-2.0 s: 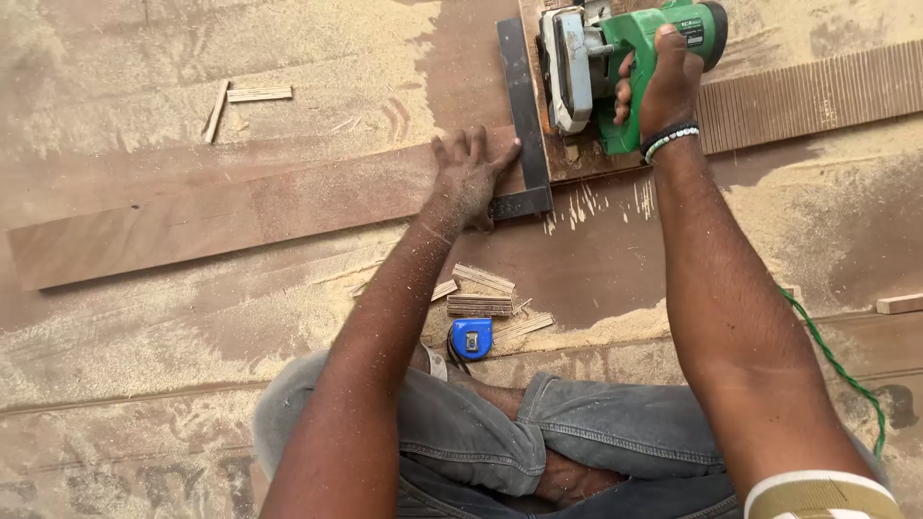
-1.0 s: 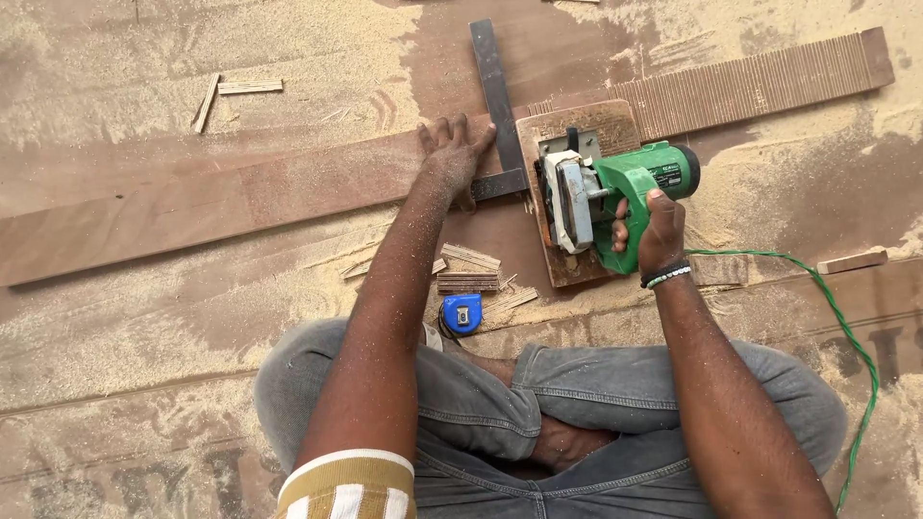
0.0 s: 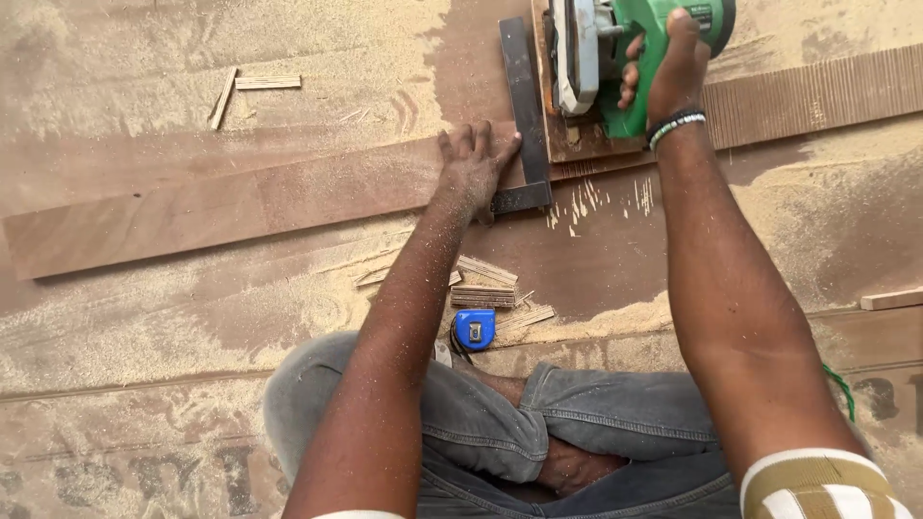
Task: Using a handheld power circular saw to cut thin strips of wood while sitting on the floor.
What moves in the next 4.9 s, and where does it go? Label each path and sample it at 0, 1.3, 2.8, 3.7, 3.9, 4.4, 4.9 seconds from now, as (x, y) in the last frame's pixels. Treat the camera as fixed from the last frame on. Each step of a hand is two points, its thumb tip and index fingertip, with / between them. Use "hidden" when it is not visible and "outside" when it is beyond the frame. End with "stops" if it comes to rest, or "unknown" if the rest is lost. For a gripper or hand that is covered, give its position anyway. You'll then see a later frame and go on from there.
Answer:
green circular saw with wooden base: (617, 43) (612, 163) (614, 204) (626, 102) (672, 217) (834, 211) (836, 197)
black metal try square: (528, 123) (518, 126) (514, 137) (516, 130) (519, 123) (522, 95) (522, 95)
left hand: (488, 229)/(519, 135) (480, 231)/(513, 139) (471, 236)/(505, 146) (467, 235)/(503, 141) (472, 224)/(505, 130) (562, 180)/(557, 90) (625, 142)/(632, 52)
right hand: (681, 9)/(638, 47) (670, 153)/(633, 180) (665, 200)/(634, 224) (674, 91)/(632, 128) (744, 211)/(697, 221) (918, 295)/(899, 281) (909, 287)/(898, 255)

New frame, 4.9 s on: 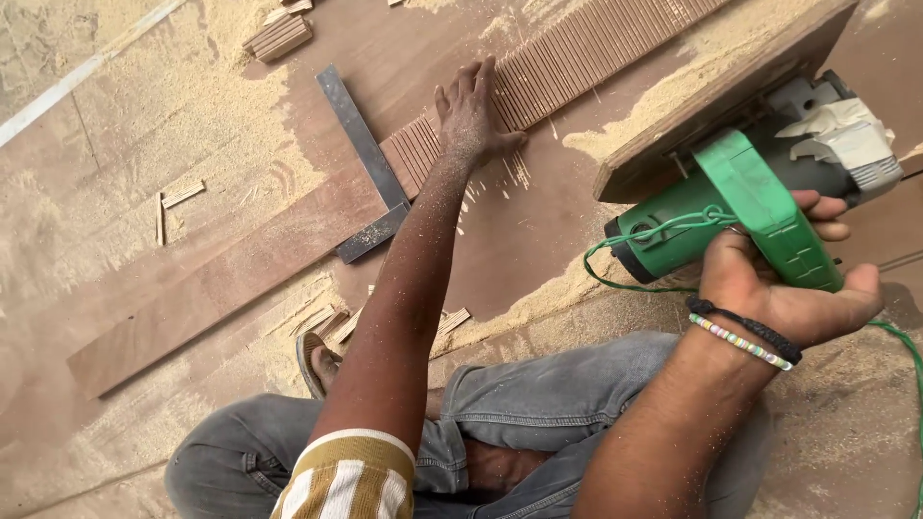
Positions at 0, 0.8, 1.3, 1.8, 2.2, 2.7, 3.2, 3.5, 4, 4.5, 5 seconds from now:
green circular saw with wooden base: (743, 161) (734, 165) (740, 156) (706, 200) (665, 189) (443, 282) (441, 267) (437, 261) (430, 262) (433, 262) (407, 249)
black metal try square: (375, 166) (375, 166) (375, 166) (375, 166) (375, 166) (369, 178) (361, 182) (370, 193) (383, 205) (389, 202) (380, 200)
left hand: (522, 146)/(483, 53) (544, 160)/(517, 77) (549, 165)/(517, 87) (481, 237)/(432, 175) (393, 277)/(326, 202) (401, 285)/(352, 192) (394, 289)/(363, 194) stops
right hand: (877, 266)/(845, 225) (870, 266)/(832, 223) (873, 257)/(837, 217) (841, 293)/(800, 257) (897, 207)/(814, 209) (468, 269)/(469, 260) (478, 262)/(468, 277) (474, 255)/(475, 280) (466, 258)/(470, 279) (469, 261)/(475, 283) (437, 242)/(450, 264)

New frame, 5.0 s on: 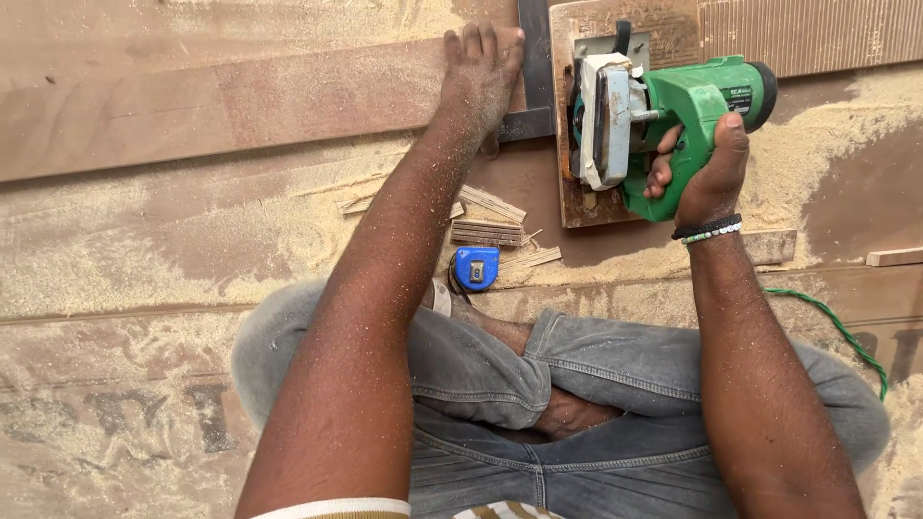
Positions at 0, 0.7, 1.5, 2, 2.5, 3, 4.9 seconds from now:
green circular saw with wooden base: (649, 112) outside (661, 145) (661, 119) (657, 87) (654, 39) (657, 85)
black metal try square: (537, 58) (536, 40) (542, 63) (536, 67) (531, 70) (520, 82) (531, 94)
left hand: (490, 159)/(515, 35) (491, 129)/(516, 35) (490, 154)/(529, 32) unknown
right hand: (744, 114)/(671, 147) outside (754, 147)/(682, 176) (770, 144)/(692, 172) (773, 108)/(687, 140) outside/(697, 34) (780, 89)/(691, 124)

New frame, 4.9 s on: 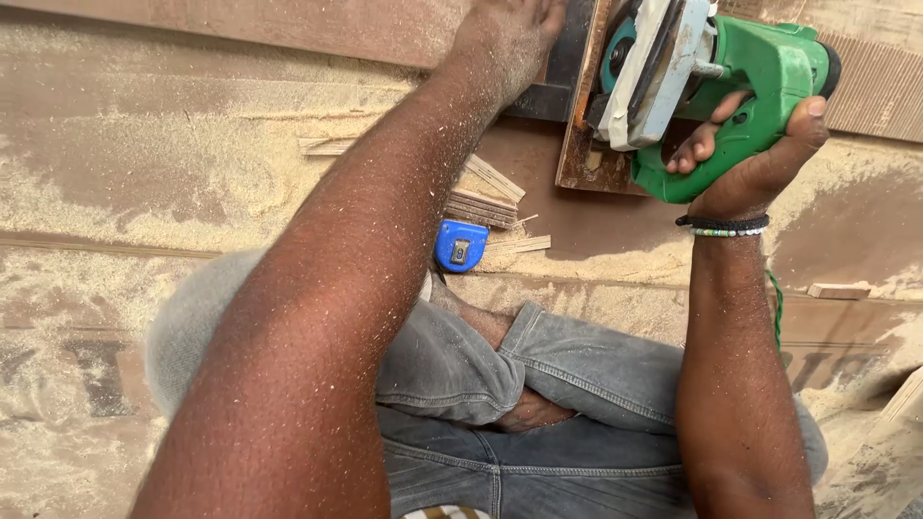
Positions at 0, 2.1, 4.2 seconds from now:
black metal try square: (567, 50) (576, 57) (578, 32)
left hand: (496, 84)/outside (511, 81)/outside (513, 43)/outside

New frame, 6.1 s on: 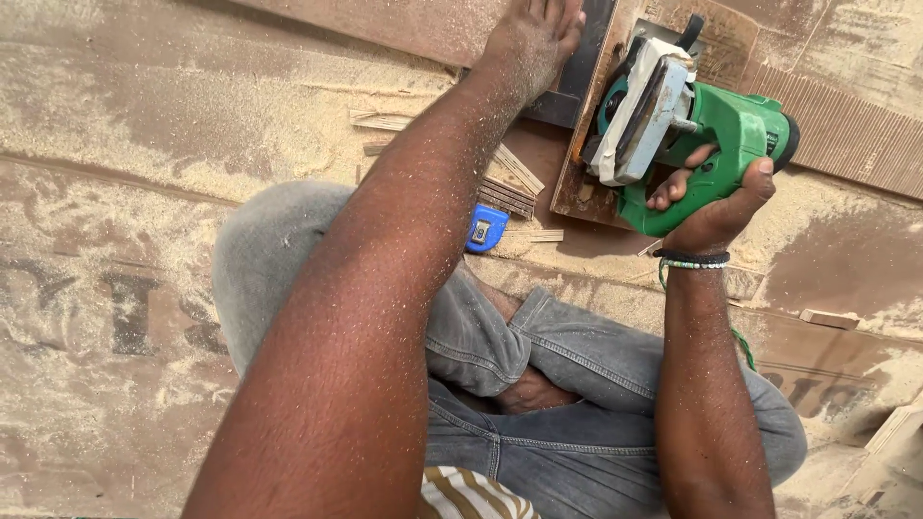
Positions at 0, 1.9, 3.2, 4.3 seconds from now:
green circular saw with wooden base: (681, 124) (670, 149) (678, 168) (685, 119)
black metal try square: (584, 55) (578, 58) (575, 38) (580, 52)
left hand: (516, 84)/(581, 11) (513, 76)/(568, 14) (498, 91)/outside (528, 68)/(577, 10)
right hand: (778, 167)/(692, 169) (758, 192)/(682, 188) (780, 207)/(692, 203) (793, 167)/(699, 168)

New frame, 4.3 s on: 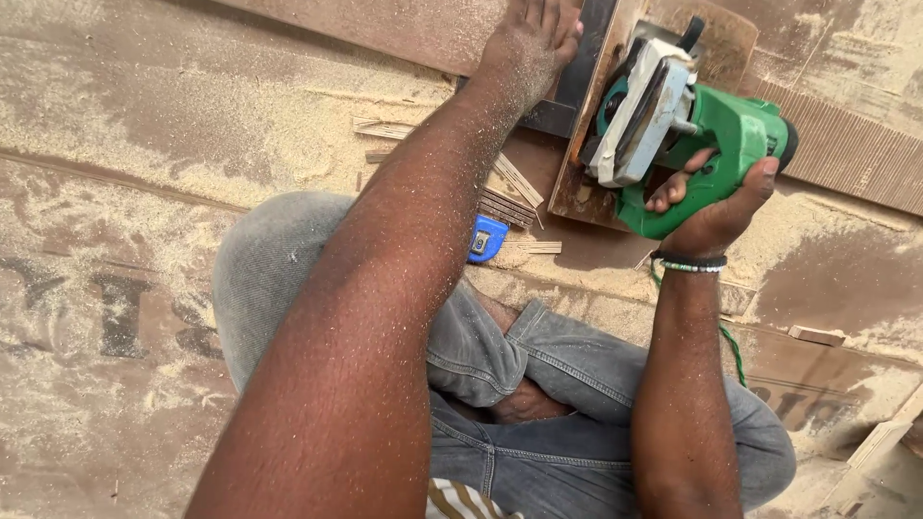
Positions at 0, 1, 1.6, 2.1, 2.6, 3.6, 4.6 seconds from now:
green circular saw with wooden base: (681, 124) (697, 175) (670, 160) (677, 128) (684, 61) (741, 317) hidden
black metal try square: (581, 61) (585, 44) (586, 49) (579, 58) (568, 63) outside (485, 34)
left hand: (530, 73)/(580, 19) (509, 76)/(584, 1) (508, 90)/(581, 1) (510, 75)/(573, 21) (523, 75)/(565, 23) (491, 116)/(550, 51) (531, 165)/(543, 90)
right hand: (783, 172)/(693, 172) (806, 216)/(717, 214) (759, 198)/(680, 196) (767, 165)/(684, 169) (801, 64)/(718, 66) (763, 380)/(768, 363) unknown

